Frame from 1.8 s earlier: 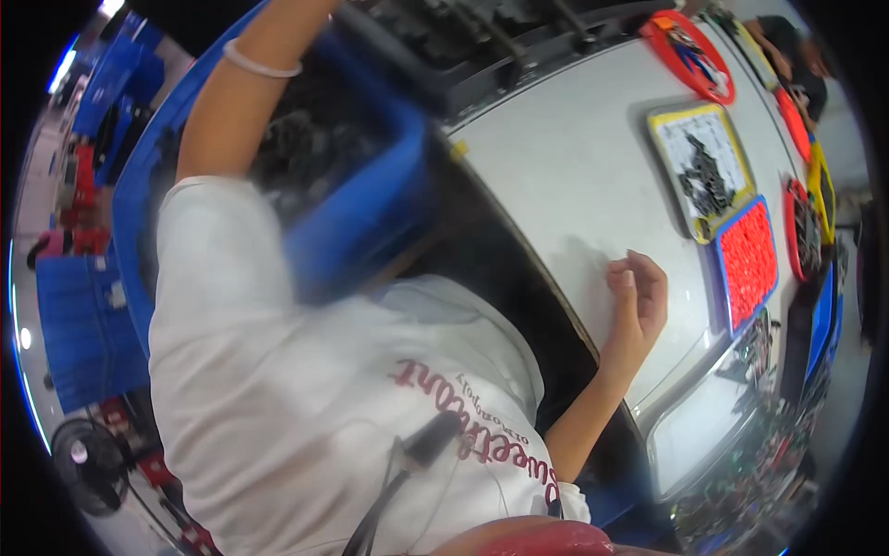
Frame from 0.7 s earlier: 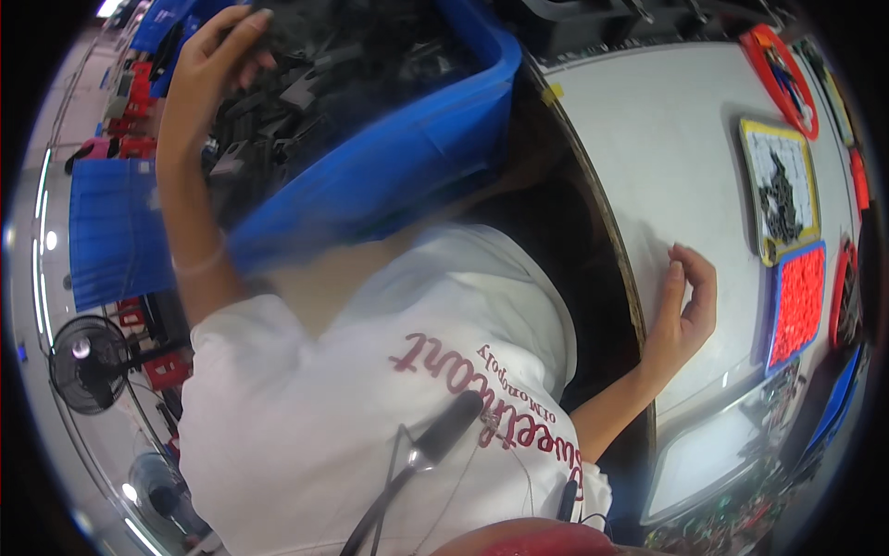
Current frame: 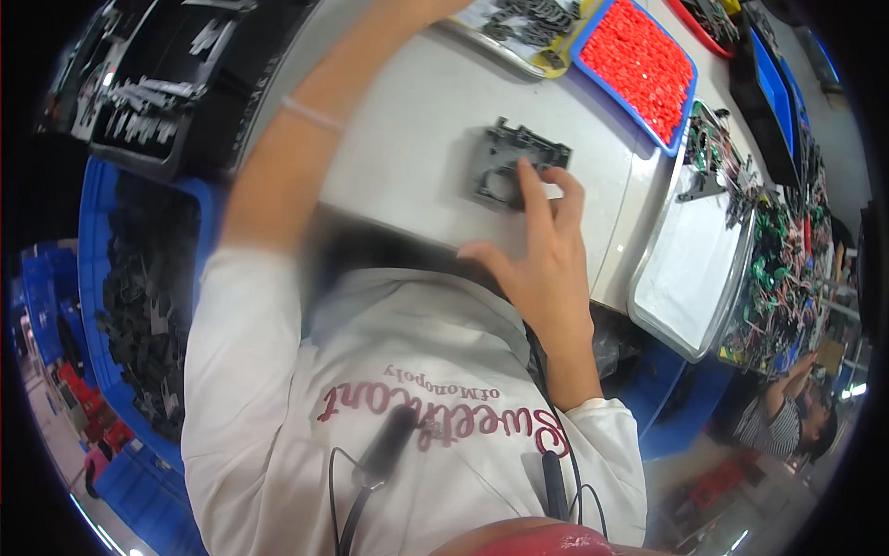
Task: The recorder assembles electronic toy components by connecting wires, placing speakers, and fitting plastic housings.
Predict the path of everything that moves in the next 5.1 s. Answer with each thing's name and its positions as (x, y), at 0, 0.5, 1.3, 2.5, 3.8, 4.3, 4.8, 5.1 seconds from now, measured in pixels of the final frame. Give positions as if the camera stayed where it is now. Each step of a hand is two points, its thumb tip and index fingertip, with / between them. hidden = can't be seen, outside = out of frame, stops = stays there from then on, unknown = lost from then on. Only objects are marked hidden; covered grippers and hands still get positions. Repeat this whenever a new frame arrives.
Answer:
black plastic housing with round hole: (517, 164) (514, 155) (514, 155) (514, 155) (514, 155) (514, 155) (521, 155) (485, 166)
small gray button holder: hidden hidden (500, 154) (463, 151) (460, 154) (472, 170) (582, 156) (565, 179)
red plastic button: hidden hidden hidden hidden (633, 66) (611, 106) (582, 154) (566, 178)
left hand: outside (512, 5)/outside (497, 161)/(501, 140) (458, 181)/(455, 127) (459, 180)/(455, 139) (470, 197)/(473, 157) (520, 209)/(518, 150) (509, 177)/(458, 65)
right hand: (474, 243)/(530, 167) (675, 112)/(675, 95) (665, 72)/(669, 66) (693, 102)/(689, 86) (643, 75)/(639, 55) (498, 198)/(483, 170) (580, 175)/(586, 148) (572, 194)/(573, 162)

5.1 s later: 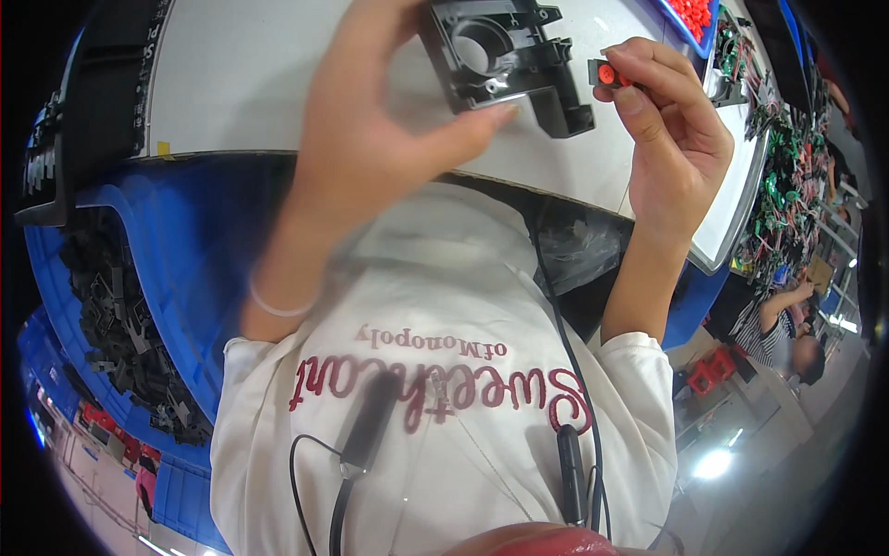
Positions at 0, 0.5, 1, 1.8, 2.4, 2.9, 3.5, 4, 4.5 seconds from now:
black plastic housing with round hole: (500, 58) (413, 101) (400, 118) (442, 110) (492, 85) (383, 98) (314, 103) (315, 101) (318, 108)
small gray button holder: (606, 75) (502, 105) (480, 113) (503, 102) (569, 110) (468, 105) (397, 110) (397, 112) (395, 123)
red plastic button: hidden hidden hidden hidden (574, 114) (473, 107) (400, 110) (403, 112) (400, 123)
red plastic button: (607, 74) (506, 103) (474, 113) (520, 108) (561, 105) (457, 102) (383, 109) (385, 111) (382, 121)
wired assembly of green speaker, circuit board and gray cover: hidden hidden hidden hidden (740, 98) (780, 73) (605, 55) (597, 60) (607, 70)
left hand: (546, 76)/outside (508, 85)/outside (400, 210)/outside (400, 208)/outside (485, 147)/outside (382, 147)/outside (295, 149)/outside (297, 145)/outside (296, 155)/outside
right hand: (616, 96)/(618, 54) (532, 116)/(533, 103) (515, 127)/(505, 114) (506, 137)/(502, 109) (754, 100)/(755, 83) unknown

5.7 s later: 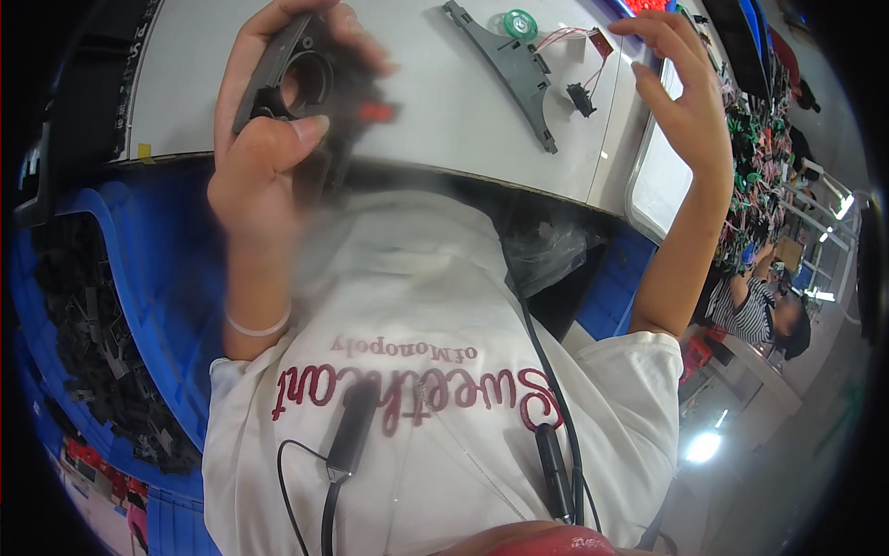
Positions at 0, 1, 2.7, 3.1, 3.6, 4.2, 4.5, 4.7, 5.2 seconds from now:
black plastic housing with round hole: (308, 97) (308, 91) (310, 122) (309, 130) (308, 136) (300, 138) (303, 143) (299, 147) (311, 148)
small gray button holder: (379, 113) (375, 111) (370, 129) (365, 140) (366, 145) (356, 150) (358, 151) (354, 156) (364, 152)
red plastic button: (383, 113) (377, 110) (373, 129) (370, 140) (368, 145) (359, 150) (361, 151) (357, 156) (368, 151)
red plastic button: (368, 111) (363, 110) (359, 129) (354, 139) (353, 144) (343, 149) (346, 151) (341, 156) (352, 151)
wired assembly of green speaker, circuit board and gray cover: (531, 63) (600, 87) (616, 106) (595, 86) (577, 79) (568, 62) (561, 70) (564, 70) (555, 106)
left hand: (289, 139)/outside (268, 140)/outside (307, 138)/outside (326, 146)/(311, 9) (345, 148)/(320, 10) (289, 152)/(299, 14) (284, 141)/(295, 15) (287, 167)/(291, 21) (290, 169)/(305, 36)
right hand: (637, 65)/(621, 29) (634, 69)/(637, 68) (670, 181)/(657, 157) (624, 157)/(620, 133) (568, 117)/(565, 89) (561, 98)/(563, 70) (533, 117)/(535, 99) (536, 123)/(536, 107) (544, 155)/(565, 128)

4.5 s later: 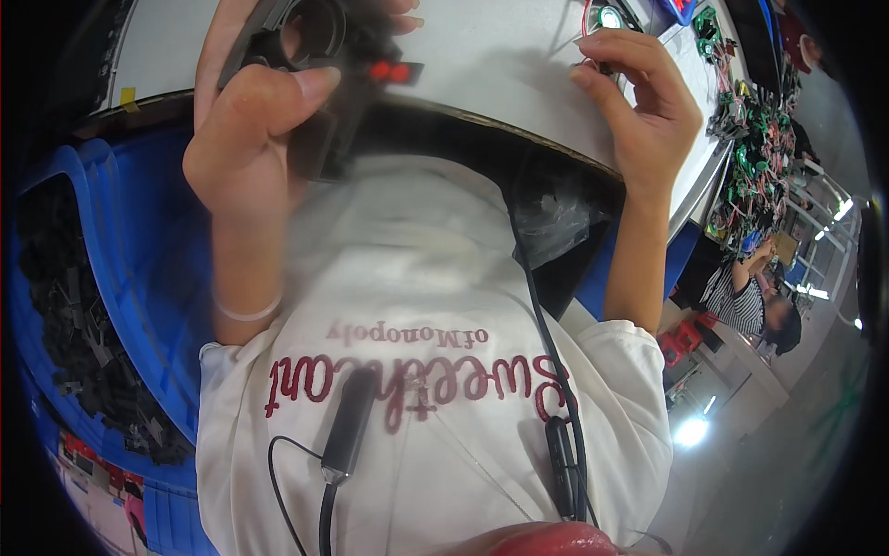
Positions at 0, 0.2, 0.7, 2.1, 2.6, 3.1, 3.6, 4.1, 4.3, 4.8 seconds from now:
black plastic housing with round hole: (326, 58) (323, 61) (333, 71) (335, 86) (335, 83) (463, 139) (559, 147) (494, 125) (495, 97) (477, 97)
small gray button holder: (396, 72) (392, 75) (398, 79) (404, 76) (402, 79) (489, 204) (599, 211) hidden hidden hidden
red plastic button: (400, 72) (396, 75) (403, 78) (407, 77) (406, 79) (492, 207) (598, 211) hidden hidden hidden
red plastic button: (381, 71) (376, 74) (383, 77) (390, 76) (389, 78) (477, 195) (509, 172) (551, 143) (543, 135) hidden
wired assembly of green speaker, circuit board and gray cover: (603, 28) (605, 29) (595, 63) (591, 86) (587, 69) outside (526, 37) (422, 127) (429, 141) (438, 152)
left hand: (320, 26)/outside (319, 58)/outside (308, 86)/outside (316, 98)/outside (336, 85)/outside (467, 215)/(546, 76) (583, 194)/(641, 61) (556, 155)/outside (568, 171)/(600, 47) (521, 66)/outside
right hand: (569, 73)/(575, 53) (570, 79)/(575, 62) (581, 112)/(605, 86) (640, 135)/(643, 87) (636, 113)/(654, 67) unknown

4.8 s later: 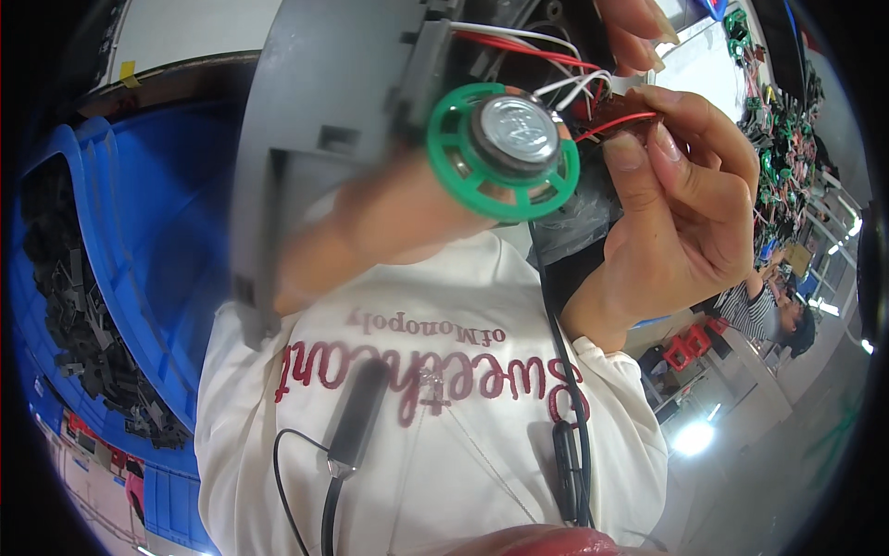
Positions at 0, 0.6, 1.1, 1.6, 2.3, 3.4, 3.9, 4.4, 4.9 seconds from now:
black plastic housing with round hole: (521, 63) (492, 37) (469, 21) (488, 28) (439, 72) (503, 117) (472, 121) (475, 140) (510, 146)
wired assembly of green speaker, circuit board and gray cover: (465, 132) (450, 132) (396, 162) (364, 101) (338, 62) (383, 102) (347, 115) (372, 157) (377, 174)
left hand: (582, 25)/outside (496, 50)/outside (445, 258)/outside unknown
right hand: (598, 130)/(646, 153) (567, 120)/(598, 134) (549, 102)/(577, 111) (571, 102)/(572, 27) (539, 102)/(566, 22) (559, 107)/(592, 58) (534, 122)/(558, 61) (528, 128)/(562, 71) (530, 140)/(565, 90)

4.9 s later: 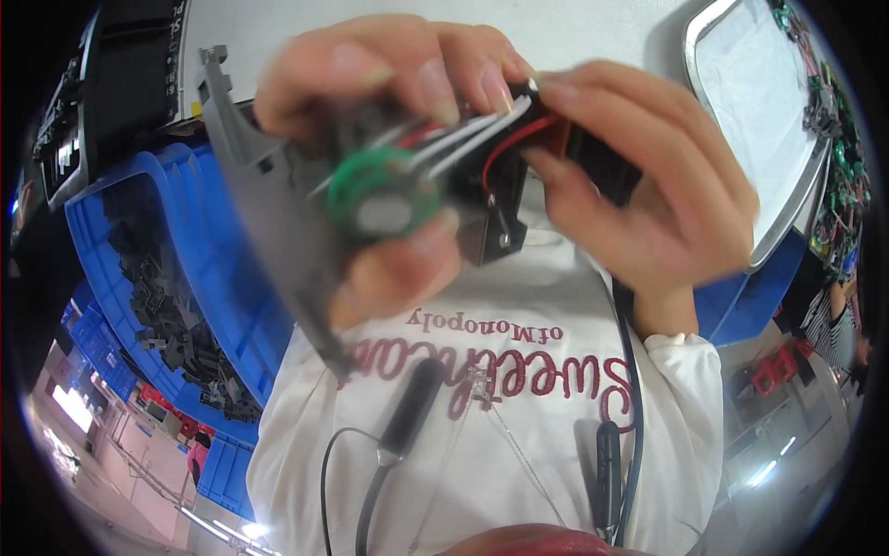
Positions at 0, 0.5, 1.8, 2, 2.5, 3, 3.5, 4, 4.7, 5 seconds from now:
black plastic housing with round hole: (451, 167) (462, 99) (487, 78) (479, 63) (460, 79) (472, 83) (477, 120) (487, 111) (485, 100) (494, 109)
wired assembly of green speaker, circuit board and gray cover: (375, 197) (380, 111) (424, 125) (428, 126) (430, 153) (431, 150) (413, 164) (430, 127) (451, 168) (458, 186)
left hand: (442, 274)/(333, 80) (432, 202)/outside (442, 207)/outside (448, 216)/outside (462, 219)/outside (444, 272)/outside (413, 306)/(373, 38) (394, 275)/(366, 4) (443, 267)/outside (553, 142)/outside
right hand: (554, 147)/(565, 92) (552, 102)/(557, 41) (584, 118)/(593, 52) (578, 119)/(591, 51) (583, 141)/(579, 69) (581, 152)/(586, 88) (567, 147)/(566, 90) (583, 158)/(584, 53) (572, 121)/(582, 55) (610, 73)/(580, 29)

